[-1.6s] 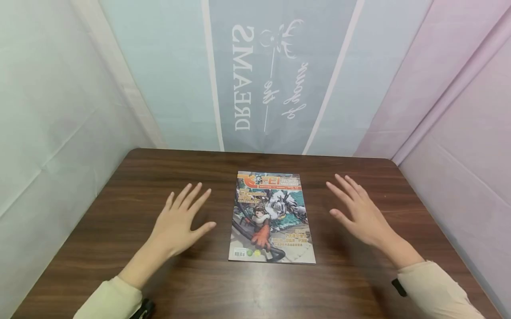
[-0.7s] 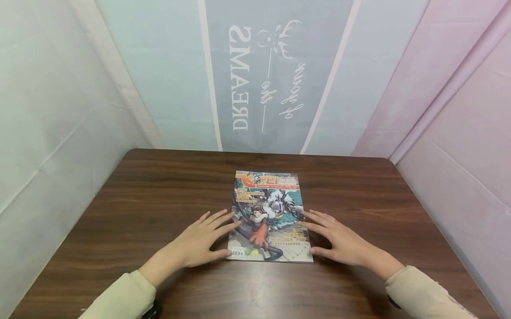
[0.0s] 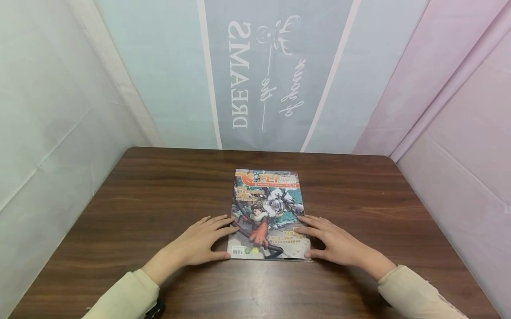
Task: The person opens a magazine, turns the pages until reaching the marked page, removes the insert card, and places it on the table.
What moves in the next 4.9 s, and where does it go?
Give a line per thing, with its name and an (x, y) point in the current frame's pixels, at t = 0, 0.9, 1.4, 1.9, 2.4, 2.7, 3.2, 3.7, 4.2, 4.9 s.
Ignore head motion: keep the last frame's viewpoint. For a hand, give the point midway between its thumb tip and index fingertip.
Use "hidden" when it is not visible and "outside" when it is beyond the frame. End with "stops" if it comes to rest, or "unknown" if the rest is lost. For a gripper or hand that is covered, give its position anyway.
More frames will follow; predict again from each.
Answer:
illustrated magazine: (269, 214) (269, 214) (269, 215) (270, 215) (268, 214) (256, 212) (232, 212) stops
left hand: (237, 245) (287, 241) (296, 234) (283, 222) (243, 213) (214, 215) (161, 218) (157, 239) (159, 244) (167, 248)
right hand: (304, 244) (301, 231) (301, 227) (309, 222) (312, 226) (313, 228) (317, 229) (317, 234) (313, 242) (309, 245)

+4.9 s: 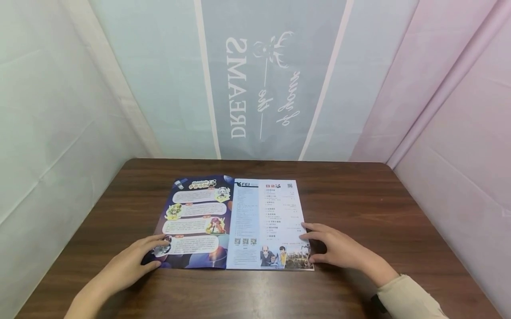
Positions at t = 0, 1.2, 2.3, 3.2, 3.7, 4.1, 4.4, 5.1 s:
left hand: (167, 257) (173, 251) (254, 243) (276, 228) (246, 217) (218, 212) (199, 216) (172, 235)
right hand: (309, 252) (306, 240) (299, 226) (291, 215) (301, 216) (306, 223) (308, 230) (308, 241)

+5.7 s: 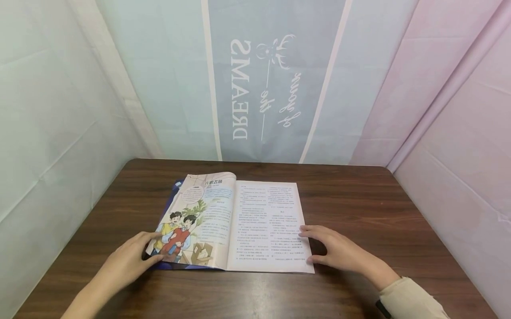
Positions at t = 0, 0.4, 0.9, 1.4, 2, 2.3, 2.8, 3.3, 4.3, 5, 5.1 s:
left hand: (164, 250) (163, 252) (163, 253) (163, 251) (176, 242) (194, 238) (234, 236) (269, 234) (257, 224) (213, 218) (207, 218)
right hand: (309, 251) (309, 253) (310, 254) (308, 251) (304, 241) (302, 235) (295, 225) (285, 220) (284, 211) (302, 222) (304, 224)

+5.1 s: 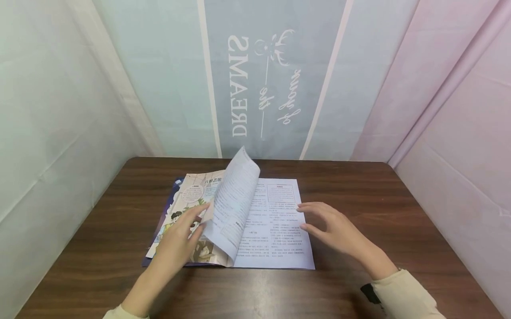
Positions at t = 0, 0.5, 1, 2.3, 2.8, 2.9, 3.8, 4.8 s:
left hand: (208, 217) (183, 220) (171, 233) unknown
right hand: (304, 221) (307, 236) (309, 247) (308, 247) (307, 240) (306, 238) (296, 221) (282, 213)

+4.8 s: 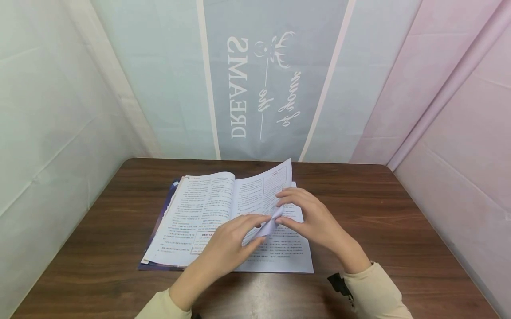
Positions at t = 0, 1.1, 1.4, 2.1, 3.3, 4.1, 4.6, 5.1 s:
left hand: (272, 231) (217, 219) (195, 219) (172, 232) (162, 253) (177, 241) (214, 238) (253, 239)
right hand: (281, 216) (296, 222) (300, 232) (305, 250) (306, 256) (302, 239) (295, 231) (284, 225)

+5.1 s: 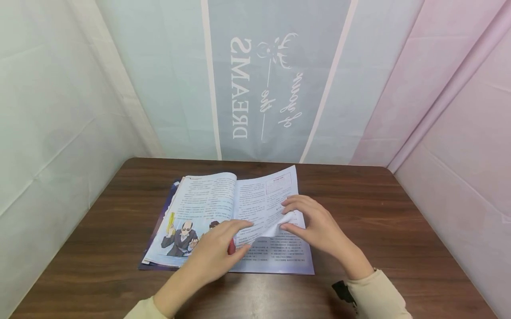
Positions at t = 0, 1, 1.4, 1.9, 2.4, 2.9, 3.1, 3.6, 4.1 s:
left hand: (255, 238) (264, 228) (251, 223) (220, 223) (193, 225) (173, 230) (168, 236) (163, 251) (162, 255)
right hand: (286, 224) (277, 217) (286, 212) (296, 227) (304, 239) (309, 250) (309, 255) stops

